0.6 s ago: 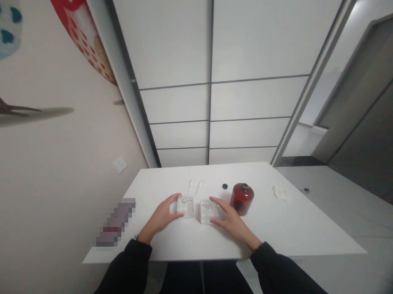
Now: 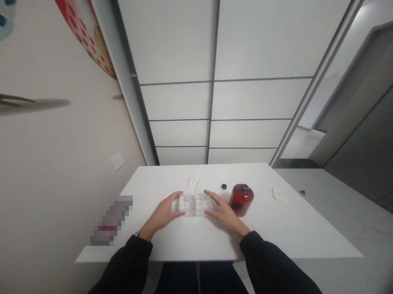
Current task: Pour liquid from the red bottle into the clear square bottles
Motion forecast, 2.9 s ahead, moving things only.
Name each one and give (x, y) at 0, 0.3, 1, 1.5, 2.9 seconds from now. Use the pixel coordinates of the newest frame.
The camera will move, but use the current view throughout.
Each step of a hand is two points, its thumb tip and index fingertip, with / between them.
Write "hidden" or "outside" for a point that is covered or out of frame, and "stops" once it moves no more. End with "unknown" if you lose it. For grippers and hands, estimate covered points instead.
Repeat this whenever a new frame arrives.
red bottle: (241, 200) (241, 200) (226, 193) (222, 191) (222, 191)
left hand: (185, 206)/(184, 195) (184, 211)/(181, 191) (182, 185)/(184, 181) (177, 183)/(179, 182) (179, 188)/(180, 186)
right hand: (204, 206)/(203, 194) (203, 212)/(204, 190) (225, 199)/(229, 184) (225, 188)/(219, 179) (221, 180)/(223, 176)

